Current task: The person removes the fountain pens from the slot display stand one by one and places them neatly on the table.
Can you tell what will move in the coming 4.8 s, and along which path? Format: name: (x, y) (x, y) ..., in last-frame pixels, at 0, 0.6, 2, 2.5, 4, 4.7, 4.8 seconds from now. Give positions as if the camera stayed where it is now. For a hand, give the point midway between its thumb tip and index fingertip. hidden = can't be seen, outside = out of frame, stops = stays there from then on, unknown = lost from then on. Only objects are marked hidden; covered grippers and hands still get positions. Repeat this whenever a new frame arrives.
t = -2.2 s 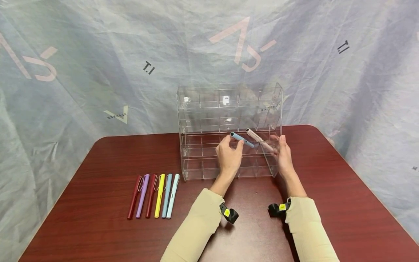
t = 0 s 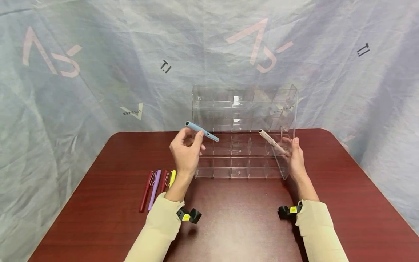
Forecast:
light blue fountain pen: (202, 132) (173, 136) (134, 162) (138, 175) (140, 192) stops
left hand: (201, 131) (172, 134) (133, 158) (139, 168) (141, 181) (161, 154) (167, 151)

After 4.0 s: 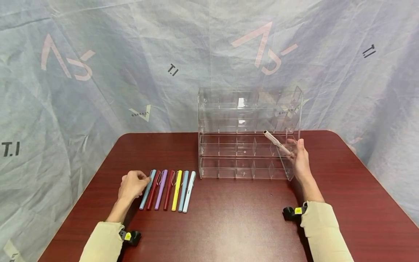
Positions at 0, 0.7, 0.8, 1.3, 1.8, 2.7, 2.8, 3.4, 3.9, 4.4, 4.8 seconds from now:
left hand: (149, 180) (168, 154) (174, 151) (199, 142) (226, 139) (256, 138) (258, 138) (267, 137) (272, 138) (276, 140) (276, 141)

